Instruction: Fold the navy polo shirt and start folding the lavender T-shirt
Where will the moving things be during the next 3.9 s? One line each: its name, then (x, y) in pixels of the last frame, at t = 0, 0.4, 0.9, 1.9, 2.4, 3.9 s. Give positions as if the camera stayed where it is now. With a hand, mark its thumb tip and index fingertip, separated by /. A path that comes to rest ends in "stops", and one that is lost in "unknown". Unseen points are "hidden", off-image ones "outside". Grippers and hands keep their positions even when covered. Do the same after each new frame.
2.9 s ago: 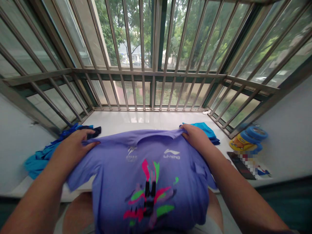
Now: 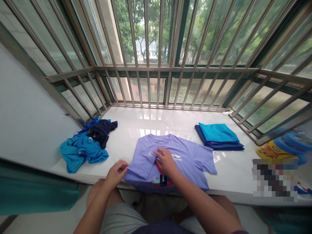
lavender printed T-shirt: (167, 164) (167, 164) (166, 164) (163, 162) (161, 157) (161, 157)
left hand: (129, 168)/(129, 166) (129, 171)/(132, 164) (126, 173)/(131, 172) (152, 140)/(152, 133) (144, 128)/(144, 125) (130, 148)/(134, 147)
right hand: (157, 159)/(154, 153) (159, 160)/(156, 159) (157, 166)/(158, 169) (167, 144)/(167, 136) (166, 133)/(167, 127) (158, 144)/(158, 142)

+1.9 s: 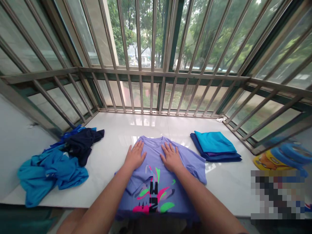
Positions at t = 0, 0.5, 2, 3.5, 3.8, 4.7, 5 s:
lavender printed T-shirt: (156, 179) (154, 173) (154, 174) (154, 172) (153, 172) (157, 172) (157, 172)
left hand: (144, 152)/(144, 143) (134, 138)/(135, 134) (117, 163)/(123, 161) (119, 158)/(119, 161) (120, 161)/(122, 159) (117, 164)/(120, 161) (116, 163)/(120, 161)
right hand: (160, 156)/(161, 146) (159, 143)/(160, 136) (150, 157)/(151, 154) (140, 136)/(142, 136) (140, 137)/(142, 136) (128, 177)/(128, 177) (128, 177)/(127, 176)

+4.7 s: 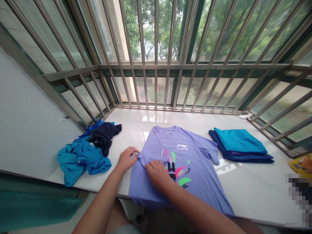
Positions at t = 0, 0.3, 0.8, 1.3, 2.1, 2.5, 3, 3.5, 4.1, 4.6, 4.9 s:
lavender printed T-shirt: (175, 167) (175, 168) (175, 168) (174, 170) (170, 169) (169, 168) (162, 169) stops
left hand: (136, 157)/(139, 154) (135, 155)/(139, 154) (133, 151)/(136, 153) (153, 152)/(153, 144) (154, 133)/(153, 129) (168, 132)/(168, 134) (177, 143)/(171, 136) (191, 171)/(192, 171) (192, 177)/(193, 177) (189, 165)/(191, 163) (179, 137)/(179, 134)
right hand: (147, 169)/(147, 169) (147, 170)/(146, 169) (144, 171)/(145, 164) (172, 161)/(170, 157) (208, 148)/(214, 149) (207, 143)/(207, 143) (195, 178)/(192, 173) (204, 163)/(203, 164) (204, 160)/(200, 158) (193, 167)/(191, 155) (193, 169)/(192, 156)

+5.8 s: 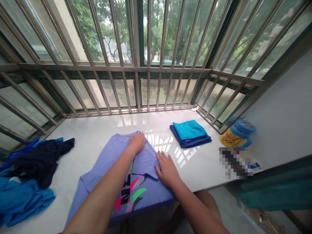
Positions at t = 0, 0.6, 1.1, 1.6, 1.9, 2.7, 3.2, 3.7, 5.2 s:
lavender printed T-shirt: (129, 177) (128, 178) (128, 176) (127, 174) (127, 173) (128, 173) (128, 170) stops
left hand: (145, 140)/(146, 135) (139, 138)/(141, 134) (138, 139)/(141, 134) (139, 139)/(141, 133) (138, 138)/(140, 134) (139, 138)/(141, 133) (136, 133)/(139, 131) stops
right hand: (156, 165)/(156, 153) (156, 162)/(156, 153) (142, 132)/(144, 133) (142, 132)/(144, 134) (141, 133)/(143, 134) (143, 132)/(144, 133) (140, 133)/(144, 133) (144, 132)/(144, 133) (141, 132)/(142, 133)

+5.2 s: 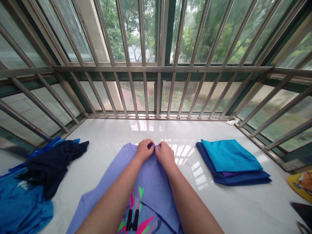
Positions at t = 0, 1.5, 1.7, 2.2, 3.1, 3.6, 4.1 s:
lavender printed T-shirt: (136, 196) (137, 197) (137, 197) (137, 196) (139, 209) (136, 213) (134, 215)
left hand: (151, 147)/(154, 146) (154, 145)/(155, 143) (154, 146)/(157, 144) (157, 149)/(161, 147) (153, 148)/(159, 146) (127, 203)/(132, 200) (127, 209)/(132, 204)
right hand: (157, 146)/(159, 147) (160, 151)/(161, 149) (157, 158)/(157, 151) (159, 154)/(156, 154) (153, 214)/(152, 198) (145, 202)/(146, 201) (143, 211)/(143, 208)

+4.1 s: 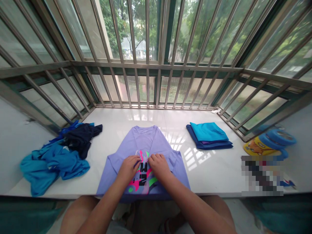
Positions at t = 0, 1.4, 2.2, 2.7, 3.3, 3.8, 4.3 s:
lavender printed T-shirt: (144, 166) (145, 165) (145, 164) (144, 170) (147, 171) (147, 171) (157, 166)
left hand: (139, 162)/(142, 161) (147, 158)/(150, 153) (133, 126)/(132, 127) (120, 171)/(128, 166) (133, 151)/(132, 143) (138, 167)/(140, 156) (139, 138)/(139, 135)
right hand: (150, 163)/(149, 163) (177, 147)/(176, 147) (159, 124)/(158, 126) (164, 172)/(161, 169) (167, 152)/(168, 143) (168, 170)/(167, 157) (177, 140)/(177, 138)

